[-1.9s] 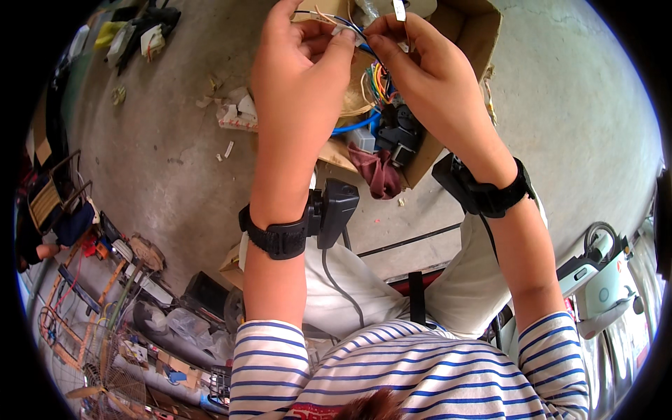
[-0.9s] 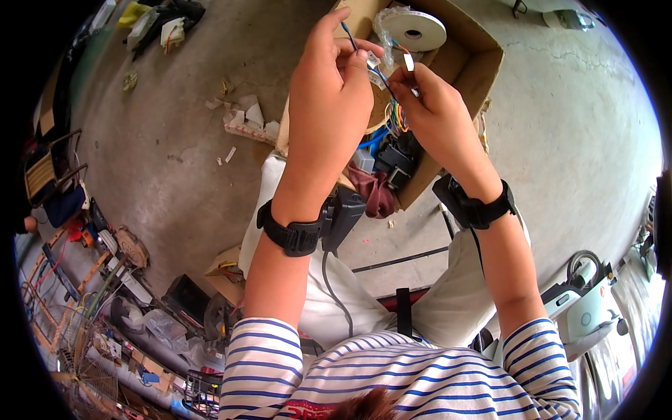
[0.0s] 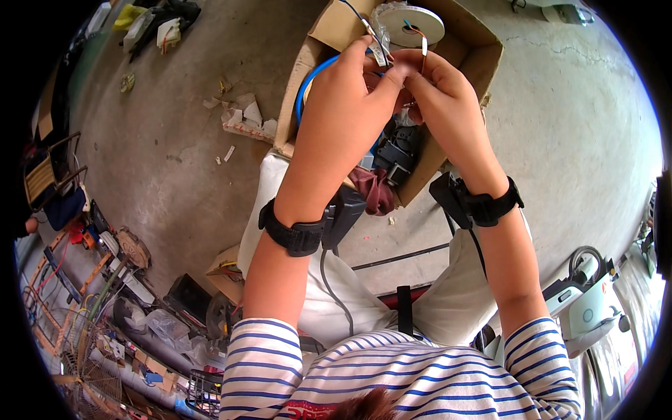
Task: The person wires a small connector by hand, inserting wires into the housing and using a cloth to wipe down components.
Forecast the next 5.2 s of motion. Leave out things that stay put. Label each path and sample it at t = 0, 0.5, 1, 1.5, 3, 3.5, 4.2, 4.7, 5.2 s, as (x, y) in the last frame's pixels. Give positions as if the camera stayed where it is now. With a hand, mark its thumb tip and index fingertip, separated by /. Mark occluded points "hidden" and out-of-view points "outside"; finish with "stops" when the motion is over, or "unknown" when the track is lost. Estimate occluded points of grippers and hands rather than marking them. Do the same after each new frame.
multicolored wire harness with white labels: (395, 71) (394, 89) (400, 82) (393, 81) (397, 72) (399, 79) (391, 64) (390, 72) (392, 75)
left hand: (397, 73)/(372, 47) (362, 56)/(343, 26) (383, 67)/(382, 58) (377, 50)/(378, 49) (391, 65)/(387, 62) (386, 62)/(379, 64) (382, 61)/(378, 59) (385, 62)/(382, 64) (389, 55)/(389, 60)
right hand: (405, 66)/(396, 65) (421, 59)/(408, 57) (418, 57)/(403, 55) (420, 56)/(409, 57) (411, 57)/(404, 60) (416, 55)/(406, 57) (403, 62)/(385, 52) (400, 65)/(394, 52) (400, 64)/(400, 55)

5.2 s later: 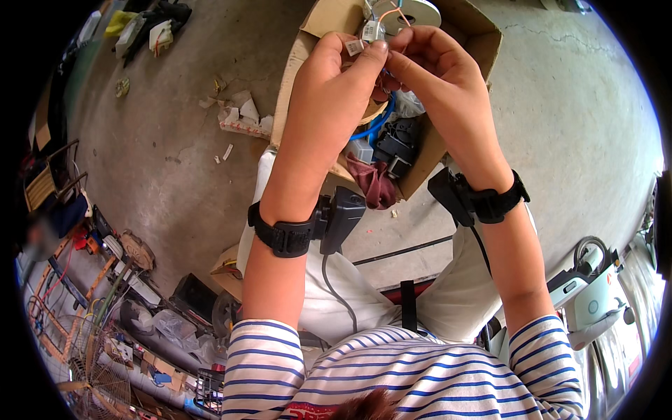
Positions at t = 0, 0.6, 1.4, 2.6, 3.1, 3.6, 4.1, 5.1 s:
multicolored wire harness with white labels: (384, 65) (385, 65) (398, 76) (382, 66) (376, 63) (386, 58) (387, 55) (390, 65)
left hand: (380, 45)/(381, 50) (369, 33)/(383, 41) (382, 45)/(391, 54) (361, 38)/(374, 46) (366, 35)/(371, 36) (379, 50)/(381, 35) (385, 50)/(372, 27) (381, 44)/(382, 44)
right hand: (392, 53)/(392, 44) (414, 41)/(404, 37) (436, 49)/(457, 69) (428, 42)/(430, 45) (386, 58)/(379, 51) (401, 53)/(395, 41) (400, 42)/(388, 38) (422, 45)/(428, 56)

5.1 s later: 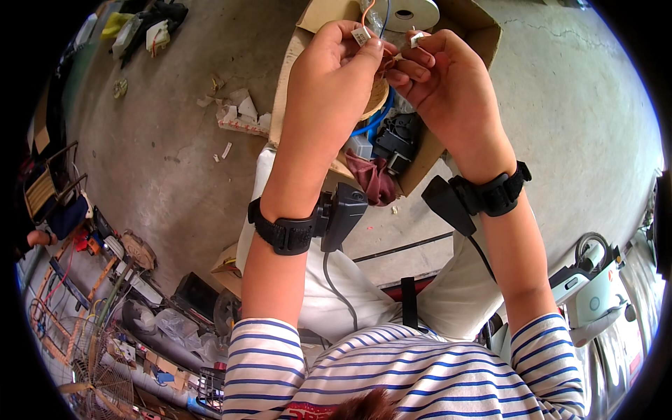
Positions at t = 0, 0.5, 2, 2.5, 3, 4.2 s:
multicolored wire harness with white labels: (386, 60) (392, 65) (378, 58) (367, 60) (375, 58) (382, 48)
left hand: (377, 38)/(378, 38) (369, 36)/(376, 37) (366, 30)/(342, 25) (356, 29)/(338, 23) (379, 49)/(365, 39) (393, 36)/(384, 42)
right hand: (420, 39)/(425, 50) (427, 44)/(426, 45) (415, 36)/(403, 24) (407, 51)/(406, 40) (411, 47)/(396, 33) (392, 46)/(416, 28)

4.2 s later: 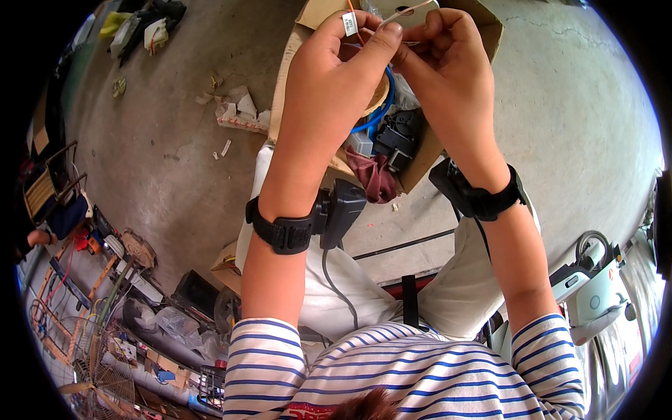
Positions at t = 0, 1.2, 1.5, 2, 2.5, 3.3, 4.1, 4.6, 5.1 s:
multicolored wire harness with white labels: (384, 44) (368, 37) (375, 34) (385, 42) (379, 43) (395, 62) (395, 54) (383, 42) (383, 61)
left hand: (396, 32)/(387, 38) (345, 6)/(367, 10) (363, 6)/(376, 14) (380, 26)/(384, 15) (366, 25)/(367, 29) (382, 41)/(382, 41) (391, 54)/(388, 40) (376, 49)/(365, 22) (372, 39)/(364, 18)
right hand: (395, 41)/(420, 23) (381, 49)/(382, 24) (388, 43)/(389, 30) (406, 36)/(398, 31) (384, 47)/(385, 37) (403, 32)/(389, 34) (410, 27)/(397, 33) (395, 32)/(405, 12) (421, 32)/(424, 2)

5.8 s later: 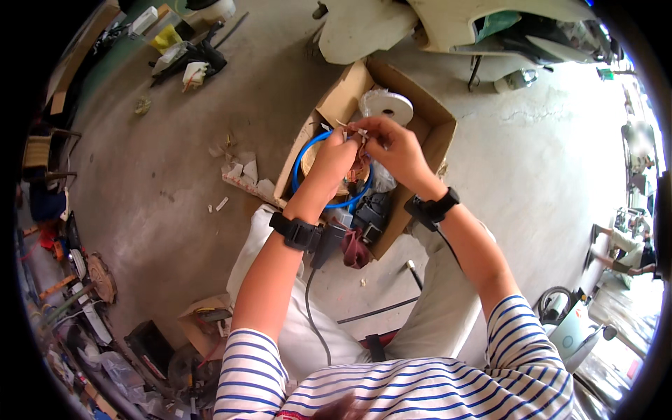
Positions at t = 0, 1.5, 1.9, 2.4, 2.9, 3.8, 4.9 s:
multicolored wire harness with white labels: (359, 153) (373, 255) (373, 261) (371, 259) (367, 263) (367, 257) (378, 259)
left hand: (359, 140)/(367, 136) (370, 247)/(363, 247) (370, 256)/(367, 256) (362, 250)/(369, 247) (367, 250)/(367, 249) (355, 240)/(358, 233) (378, 267)/(375, 263)
right hand: (370, 143)/(361, 128) (388, 255)/(388, 237) (379, 278)/(383, 246) (378, 269)/(377, 260) (379, 278)/(374, 270) (390, 280)/(380, 276) (386, 268)/(386, 263)

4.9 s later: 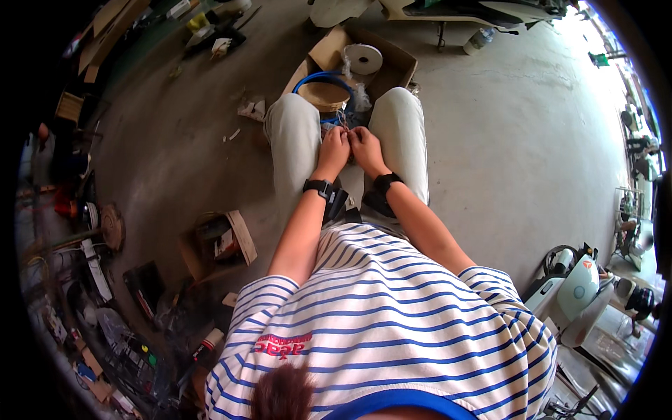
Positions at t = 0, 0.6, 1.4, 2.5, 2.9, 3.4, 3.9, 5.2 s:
right hand: (351, 131)/(353, 132) (353, 131)/(354, 132) (352, 128)/(353, 129) (350, 128)/(347, 129) (351, 130)/(346, 131) (347, 135)/(348, 130) (344, 143)/(349, 134) (352, 133)/(352, 131)

